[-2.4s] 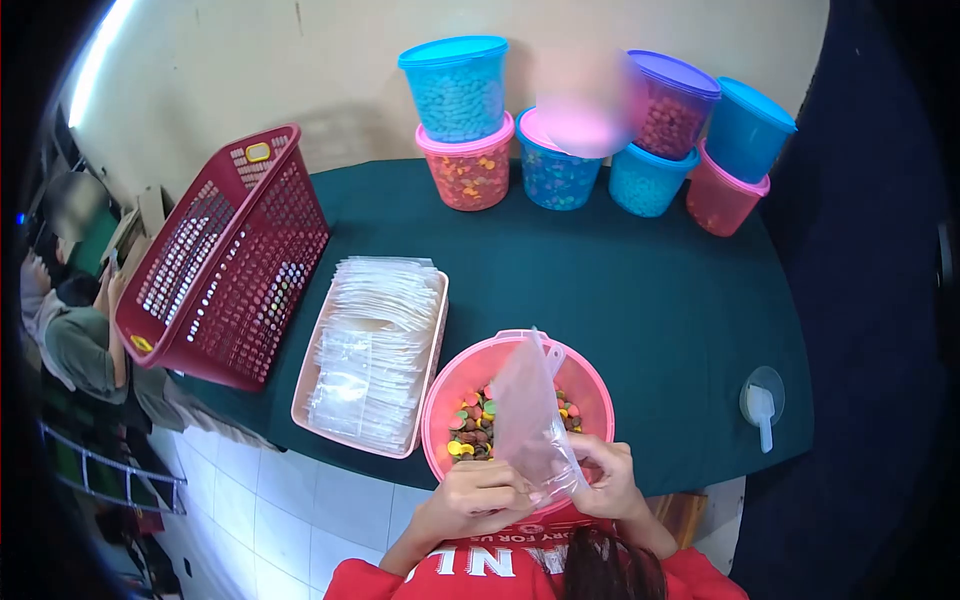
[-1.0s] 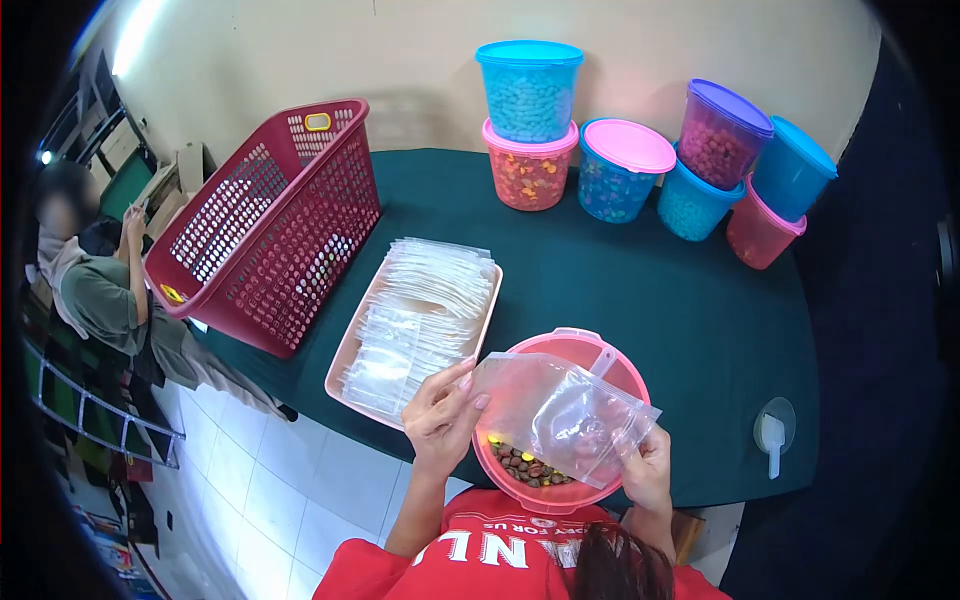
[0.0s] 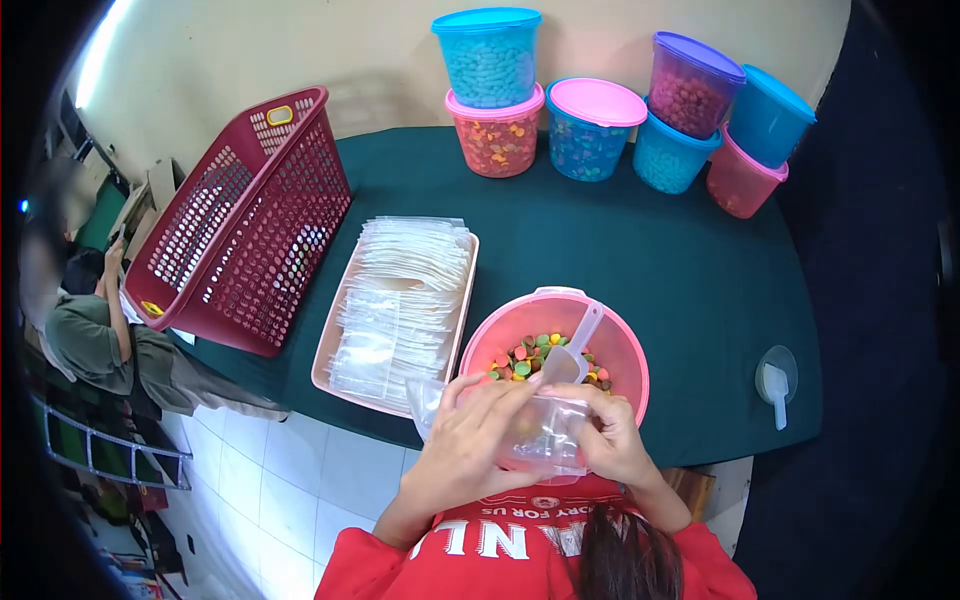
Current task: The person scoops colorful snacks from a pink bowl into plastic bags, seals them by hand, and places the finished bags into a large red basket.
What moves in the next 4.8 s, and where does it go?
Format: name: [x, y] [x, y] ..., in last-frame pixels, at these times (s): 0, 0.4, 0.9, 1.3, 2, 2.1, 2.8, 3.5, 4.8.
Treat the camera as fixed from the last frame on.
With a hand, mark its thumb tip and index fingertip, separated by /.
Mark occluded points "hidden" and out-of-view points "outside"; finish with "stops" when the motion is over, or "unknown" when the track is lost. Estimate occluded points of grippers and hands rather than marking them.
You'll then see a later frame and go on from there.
clear plastic zip bag: [528, 429] [448, 441] [454, 443] [463, 440] [462, 438] [451, 445] [528, 367] [524, 360] [509, 359]
translucent plastic scoop: [570, 354] [569, 364] [564, 335] [532, 346] [572, 419] [567, 422] [621, 306] [573, 312] [557, 364]
left hand: [541, 477]/[540, 380] [465, 488]/[441, 402] [462, 494]/[456, 406] [463, 495]/[463, 405] [461, 496]/[465, 402] [455, 495]/[456, 406] [541, 387]/[488, 320] [550, 385]/[503, 319] [536, 385]/[477, 323]
right hand: [577, 419]/[543, 385] [577, 380]/[567, 340] [580, 344]/[569, 315] [563, 360]/[536, 336] [604, 420]/[568, 410] [597, 421]/[566, 405] [659, 277]/[646, 281] [600, 315]/[590, 273] [566, 355]/[573, 354]

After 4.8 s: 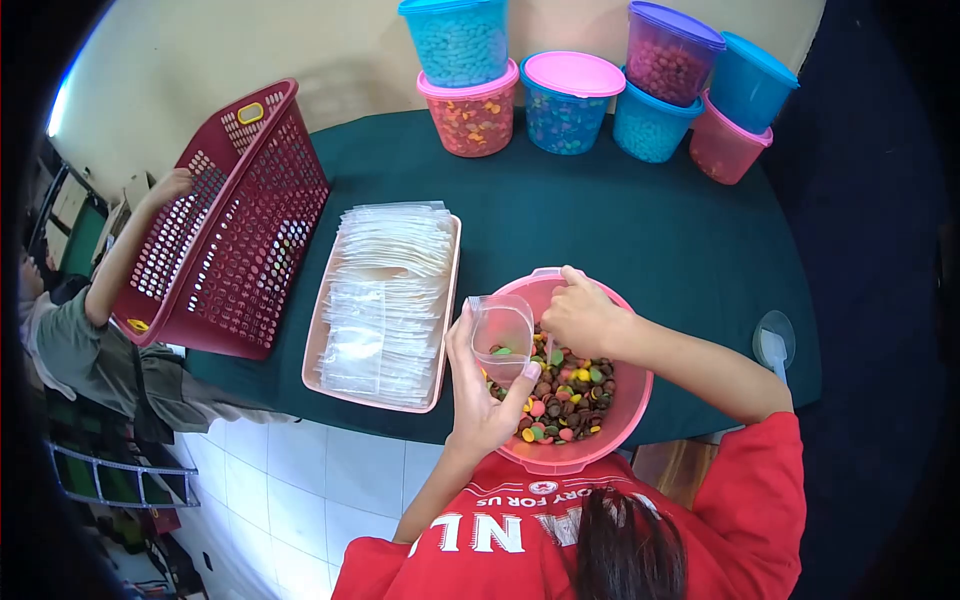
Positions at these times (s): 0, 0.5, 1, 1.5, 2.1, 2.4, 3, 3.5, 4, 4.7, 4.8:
clear plastic zip bag: [502, 342] [511, 346] [503, 344] [485, 344] [530, 356] [530, 356] [530, 355] [535, 351] [581, 326] [536, 449] [495, 460]
translucent plastic scoop: [552, 342] [578, 366] [569, 396] [595, 381] [590, 294] [595, 292] [601, 294] [561, 393] stops
left hand: [532, 367]/[466, 306] [537, 370]/[478, 301] [541, 369]/[481, 306] [516, 365]/[452, 308] [562, 387]/[509, 313] [566, 388]/[510, 315] [567, 392]/[508, 312] [568, 394]/[502, 310] [569, 448]/[499, 379] [493, 539]/[462, 515] [439, 551]/[404, 527]
right hand: [560, 333]/[568, 331] [600, 389]/[598, 367] [585, 383]/[571, 378] [609, 343]/[602, 354] [626, 276]/[626, 257] [630, 277]/[631, 261] [631, 271]/[635, 260] [602, 388]/[599, 339] [643, 323]/[631, 298] [512, 553]/[502, 533] [448, 570]/[433, 543]

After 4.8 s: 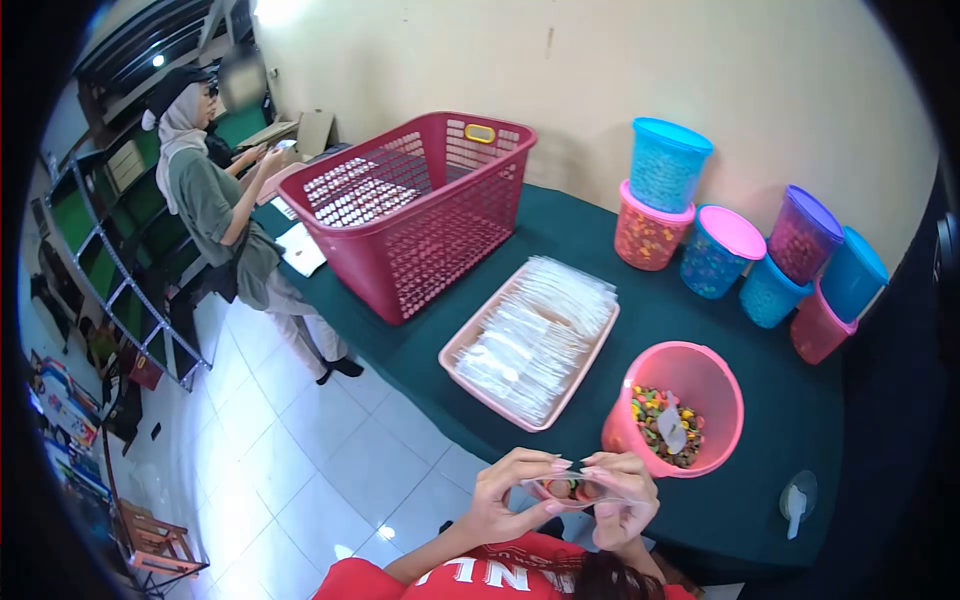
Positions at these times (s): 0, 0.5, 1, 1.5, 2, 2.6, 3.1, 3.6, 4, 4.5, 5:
clear plastic zip bag: [570, 490] [426, 518] [412, 474] [431, 431] [398, 429] [212, 278] [408, 248] stops
clear plastic zip bag: hidden hidden hidden hidden hidden hidden [482, 323] [471, 331] [461, 402] [530, 551] [717, 460]
left hand: [563, 503]/[559, 468] [332, 477]/[328, 471] [316, 410]/[313, 405] [347, 337]/[346, 334] [304, 319]/[303, 311] [174, 231]/[184, 221] [295, 190]/[303, 153] [307, 314]/[342, 316] [439, 352]/[471, 370] [498, 480]/[518, 488] [619, 476]/[619, 468]
right hand: [593, 501]/[597, 473] [349, 479]/[346, 471] [320, 404]/[320, 396] [349, 339]/[355, 333] [332, 319]/[335, 311] [328, 271]/[333, 266] [444, 359]/[460, 361] [462, 370]/[506, 377] [466, 461]/[472, 450] [521, 586]/[522, 579] [624, 590]/[636, 595]

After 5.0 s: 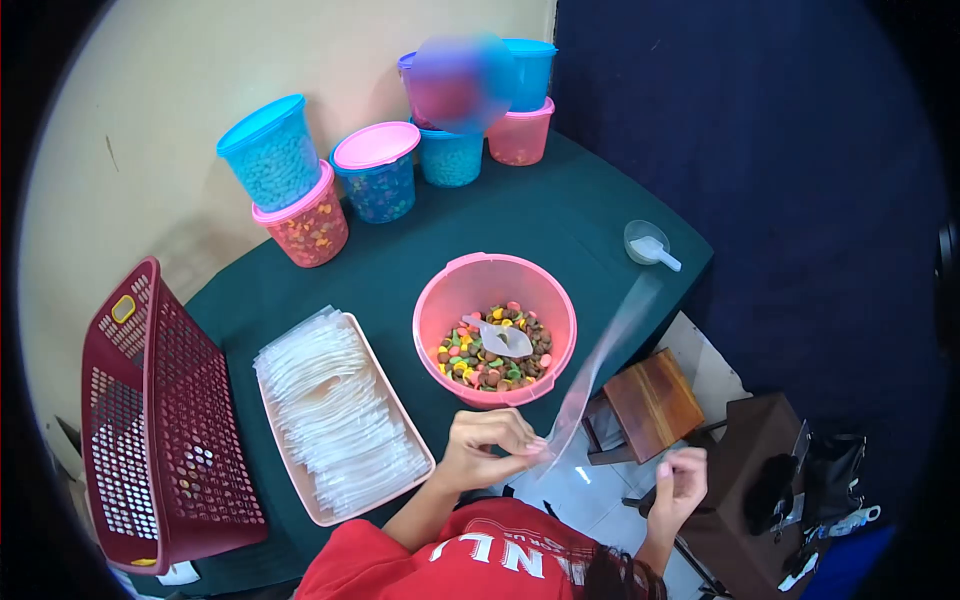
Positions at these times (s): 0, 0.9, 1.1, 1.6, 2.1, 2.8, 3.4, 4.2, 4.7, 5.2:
clear plastic zip bag: [597, 367] [412, 364] [455, 387] [527, 382] [538, 373] [481, 374] [462, 322] [490, 386] [527, 420] [508, 403]
translucent plastic scoop: [501, 337] [501, 337] [501, 337] [501, 337] [501, 337] [501, 337] [501, 337] [501, 337] [512, 330] [477, 317]
left hand: [538, 456]/[530, 454] [507, 433]/[490, 433] [452, 413]/[392, 410] [477, 420]/[447, 419] [470, 405]/[454, 398] [417, 409]/[403, 401] [456, 374]/[351, 365] [520, 401]/[471, 359] [570, 444]/[512, 388] [559, 415]/[492, 370]
right hand: [655, 471]/[668, 462] [486, 397]/[473, 377] [517, 381]/[497, 369] [566, 372]/[542, 366] [577, 368]/[547, 361] [541, 373]/[508, 366] [516, 304]/[480, 282] [524, 318]/[510, 313] [500, 313]/[493, 315] [481, 308]/[471, 300]

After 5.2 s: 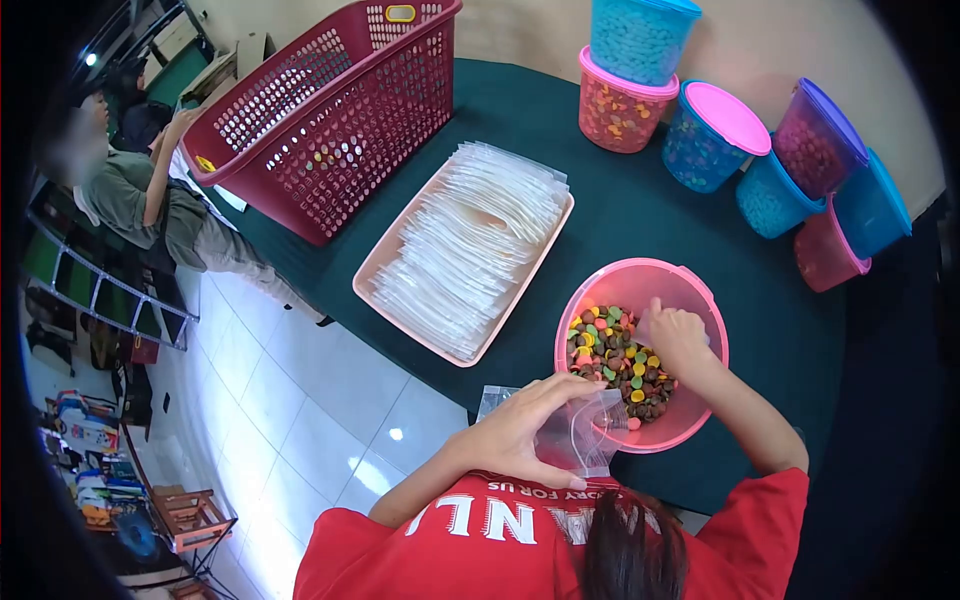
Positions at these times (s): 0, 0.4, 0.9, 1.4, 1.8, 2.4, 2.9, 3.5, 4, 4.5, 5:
clear plastic zip bag: [567, 430] [572, 429] [575, 426] [574, 427] [573, 425] [562, 428] [564, 348] [661, 346] [641, 321] [625, 312] [632, 305]
translucent plastic scoop: [648, 330] [650, 333] [647, 330] [647, 348] [636, 363] [630, 394] [723, 300] [725, 306] [757, 321] [675, 366] [641, 405]
left hand: [575, 483]/[599, 387] [574, 483]/[603, 381] [575, 484]/[606, 381] [575, 488]/[605, 381] [578, 483]/[601, 376] [566, 483]/[593, 383] [599, 432]/[524, 264] [678, 394]/[651, 286] [658, 365]/[634, 271] [633, 356]/[617, 266] [657, 351]/[614, 264]
right hand: [659, 330]/[662, 314] [667, 338]/[668, 315] [666, 337]/[662, 315] [657, 346]/[655, 324] [648, 358]/[642, 344] [651, 375]/[632, 370] [745, 270]/[734, 273] [738, 306]/[745, 284] [770, 347]/[770, 303] [671, 379]/[673, 368] [657, 419]/[638, 395]

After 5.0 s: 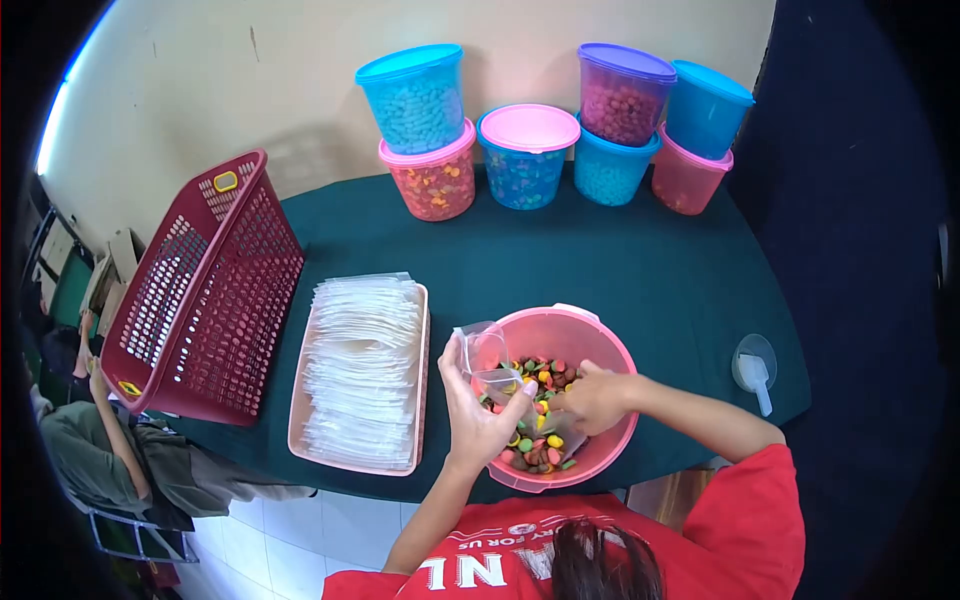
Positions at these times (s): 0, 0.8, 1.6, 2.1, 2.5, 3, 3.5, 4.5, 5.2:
clear plastic zip bag: [487, 364] [491, 370] [512, 375] [522, 379] [524, 380] [371, 391] [314, 424] [388, 418] [501, 460]
translucent plastic scoop: [564, 427] [562, 422] [571, 336] [552, 324] [605, 327] [574, 376] [569, 365] stops
left hand: [530, 389]/[457, 339] [536, 393]/[461, 338] [547, 404]/[484, 342] [552, 405]/[495, 342] [552, 410]/[494, 345] [396, 440]/[333, 337] [324, 450]/[307, 394] [427, 445]/[351, 380] [499, 454]/[486, 408]
right hand: [587, 429]/[561, 418] [577, 427]/[558, 413] [550, 293]/[582, 290] [541, 303]/[571, 284] [600, 311]/[624, 303] [539, 328]/[539, 308] [458, 316]/[450, 323] [560, 401]/[556, 385] [529, 434]/[506, 413]

